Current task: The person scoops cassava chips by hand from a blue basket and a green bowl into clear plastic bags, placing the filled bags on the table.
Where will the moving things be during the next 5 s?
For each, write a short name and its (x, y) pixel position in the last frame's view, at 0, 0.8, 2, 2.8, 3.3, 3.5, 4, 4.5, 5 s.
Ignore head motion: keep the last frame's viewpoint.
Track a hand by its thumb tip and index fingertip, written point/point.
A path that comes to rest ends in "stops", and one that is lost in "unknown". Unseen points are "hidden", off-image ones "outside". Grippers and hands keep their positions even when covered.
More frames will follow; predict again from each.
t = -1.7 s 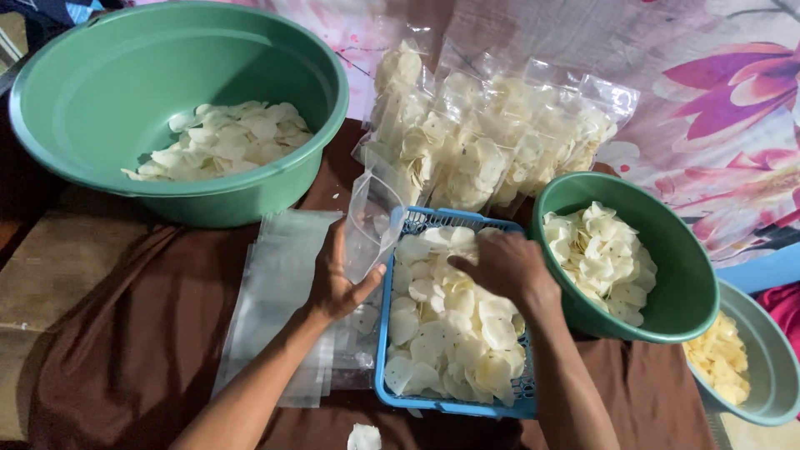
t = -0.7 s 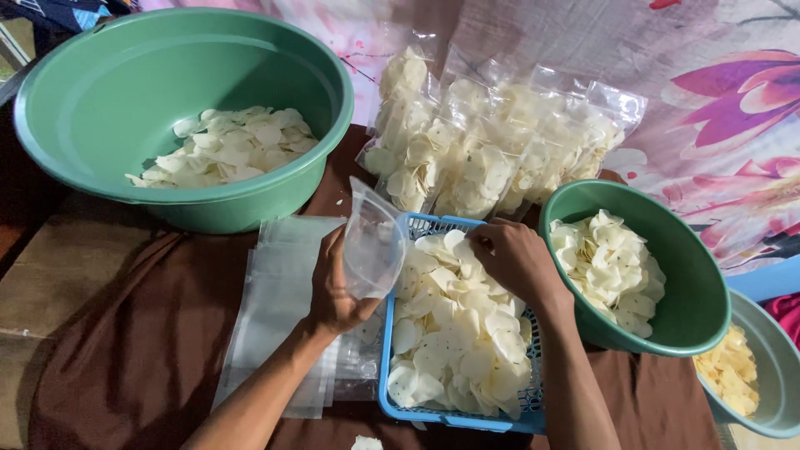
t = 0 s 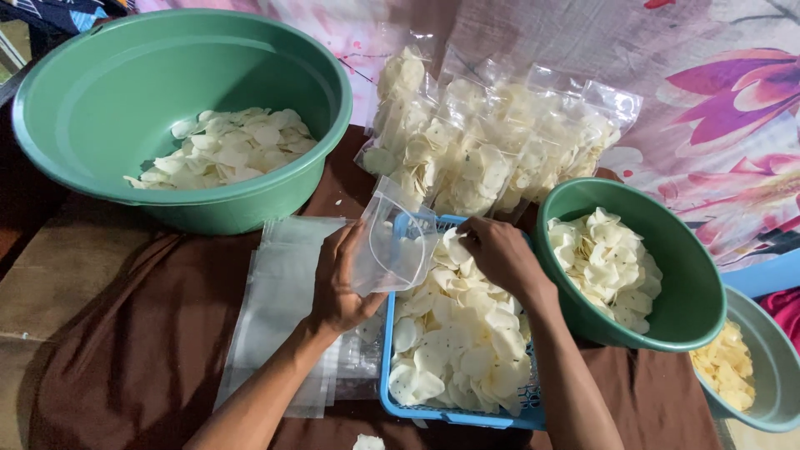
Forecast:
clear plastic bag: (391, 245) (387, 240) (399, 238) (407, 249) (410, 248) (397, 241) (395, 231) stops
cassava chip: (456, 246) (494, 202) hidden hidden hidden hidden hidden hidden hidden
cassava chip: hidden hidden (465, 226) (493, 212) (444, 242) hidden hidden hidden hidden
right hand: (466, 244)/(463, 234) (503, 196)/(505, 189) (477, 232)/(480, 221) (522, 198)/(536, 197) (460, 226)/(471, 207) (463, 249)/(449, 223) (488, 222)/(478, 194) (474, 258)/(474, 241) (467, 260)/(473, 249)

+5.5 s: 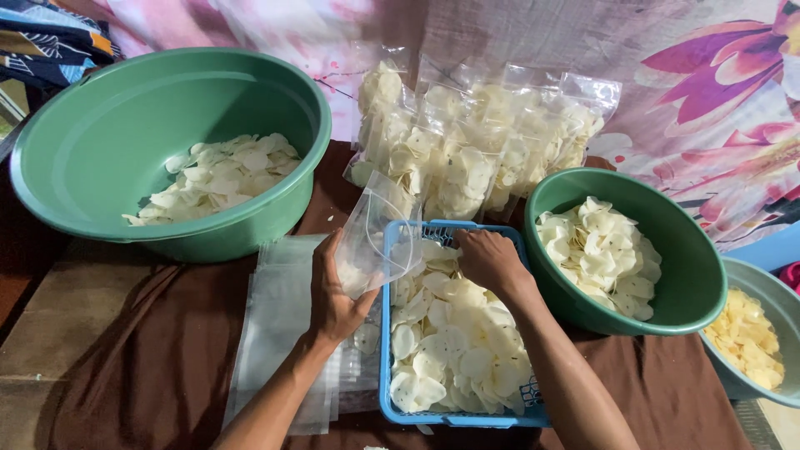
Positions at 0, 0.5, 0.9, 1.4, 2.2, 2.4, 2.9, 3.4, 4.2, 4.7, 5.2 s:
clear plastic bag: (378, 240) (380, 241) (380, 240) (380, 240) (347, 228) (345, 226) (338, 224) (339, 229) (344, 227) (364, 234) (374, 237)
cassava chip: hidden hidden (470, 202) (466, 192) hidden hidden hidden (373, 246) (397, 206) (420, 167) hidden
left hand: (383, 282)/(345, 233) (382, 282)/(346, 233) (381, 283)/(346, 232) (380, 282)/(345, 233) (369, 273)/(321, 230) (366, 270)/(317, 230) (361, 269)/(312, 231) (365, 268)/(317, 232) (370, 267)/(323, 231) (376, 274)/(332, 229) (383, 278)/(341, 233)
right hand: (466, 257)/(464, 252) (469, 249)/(471, 244) (466, 203)/(467, 195) (478, 200)/(480, 176) (404, 209)/(409, 214) (404, 213)/(418, 215) (422, 199)/(427, 197) (387, 221)/(388, 210) (377, 211)/(374, 201) (418, 164)/(435, 119) (402, 217)/(399, 196)

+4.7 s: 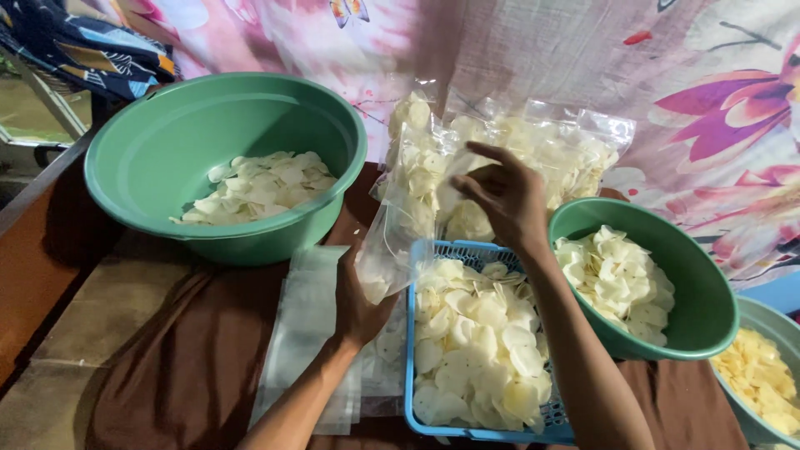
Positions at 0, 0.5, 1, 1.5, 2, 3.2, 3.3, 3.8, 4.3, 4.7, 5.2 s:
clear plastic bag: (391, 247) (400, 252) (401, 255) (400, 255) (405, 256) (407, 262) (410, 261) (378, 259) (384, 237) (390, 239) (389, 241)
cassava chip: hidden hidden hidden hidden (459, 258) (462, 218) (463, 218) hidden hidden hidden hidden
left hand: (400, 287)/(362, 242) (407, 291)/(370, 245) (407, 295)/(370, 246) (406, 297)/(369, 247) (410, 301)/(372, 248) (406, 297)/(374, 246) (405, 299)/(373, 246) (405, 291)/(359, 247) stops
right hand: (448, 184)/(464, 145) (434, 229)/(431, 210) (470, 248)/(472, 241) (433, 290)/(444, 288) (457, 265)/(459, 262) (454, 217)/(454, 225) (458, 217)/(454, 222) (478, 211)/(471, 196) (475, 306)/(470, 261) (512, 358)/(473, 293) (463, 253)/(464, 245)

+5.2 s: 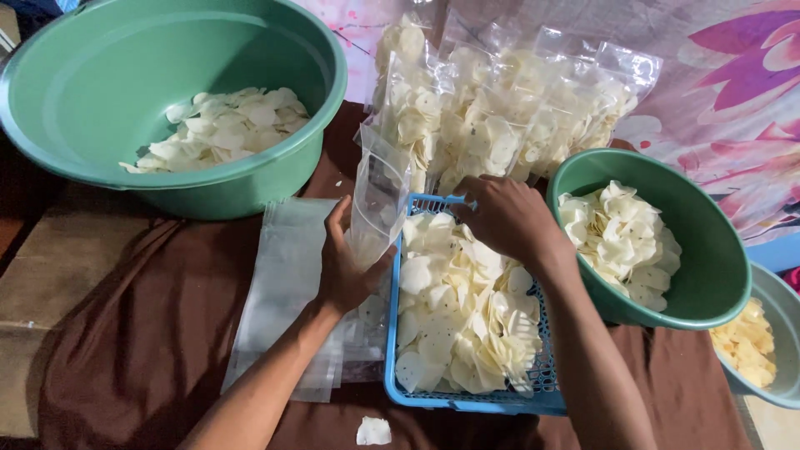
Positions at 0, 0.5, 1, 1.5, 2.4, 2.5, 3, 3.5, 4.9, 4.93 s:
clear plastic bag: (379, 198) (381, 200) (384, 203) (385, 207) (402, 225) (400, 226) (379, 213) (389, 208) (400, 215) (400, 215)
cassava chip: hidden hidden hidden (471, 228) (475, 205) (465, 212) hidden hidden hidden hidden
right hand: (461, 214)/(462, 204) (468, 243)/(468, 241) (487, 234)/(491, 232) (484, 237)/(490, 240) (476, 199)/(466, 187) (473, 210)/(461, 183) (475, 225)/(478, 209) (477, 207)/(482, 199) (459, 232)/(475, 229) (458, 233)/(474, 229)

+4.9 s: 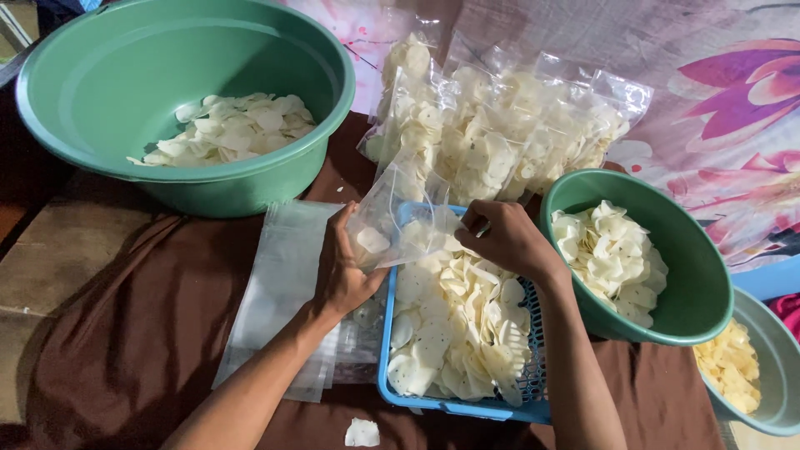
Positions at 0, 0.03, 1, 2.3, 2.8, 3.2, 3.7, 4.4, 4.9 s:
clear plastic bag: (400, 217) (400, 218) (398, 224) (384, 212) (388, 215) (388, 216) (397, 223) (400, 228) (392, 218)
cassava chip: (446, 222) (446, 223) (454, 195) hidden hidden hidden hidden hidden hidden
cassava chip: hidden hidden hidden hidden hidden hidden (467, 176) (436, 222) hidden
right hand: (457, 236)/(473, 234) (456, 237)/(472, 235) (470, 194)/(468, 205) (432, 256)/(442, 246) (450, 237)/(441, 219) (420, 270)/(433, 255) (471, 187)/(479, 207) (443, 232)/(442, 223) (455, 229)/(457, 214)

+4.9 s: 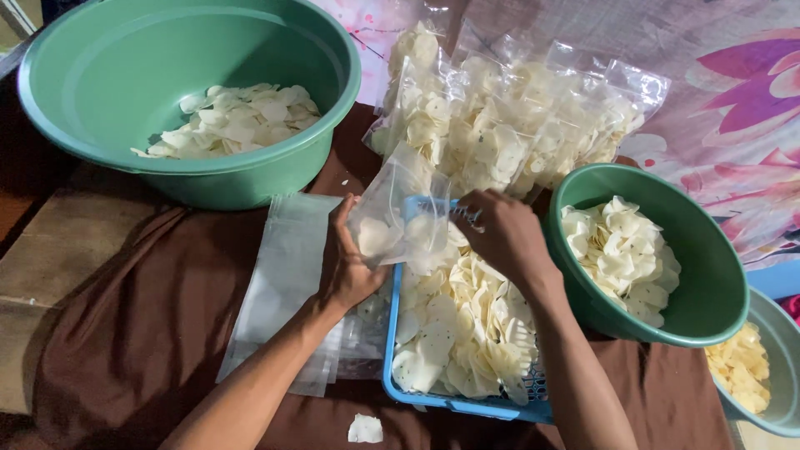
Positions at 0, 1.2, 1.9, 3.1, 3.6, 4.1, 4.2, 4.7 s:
clear plastic bag: (398, 212) (402, 215) (400, 213) (399, 212) (400, 214) (404, 219) (406, 221) (348, 226)
right hand: (461, 224)/(464, 209) (449, 202)/(448, 194) (476, 244)/(474, 232) (447, 252)/(453, 255) (471, 205)/(470, 207) (473, 197)/(466, 201) (488, 192)/(485, 194) (501, 182)/(483, 181)

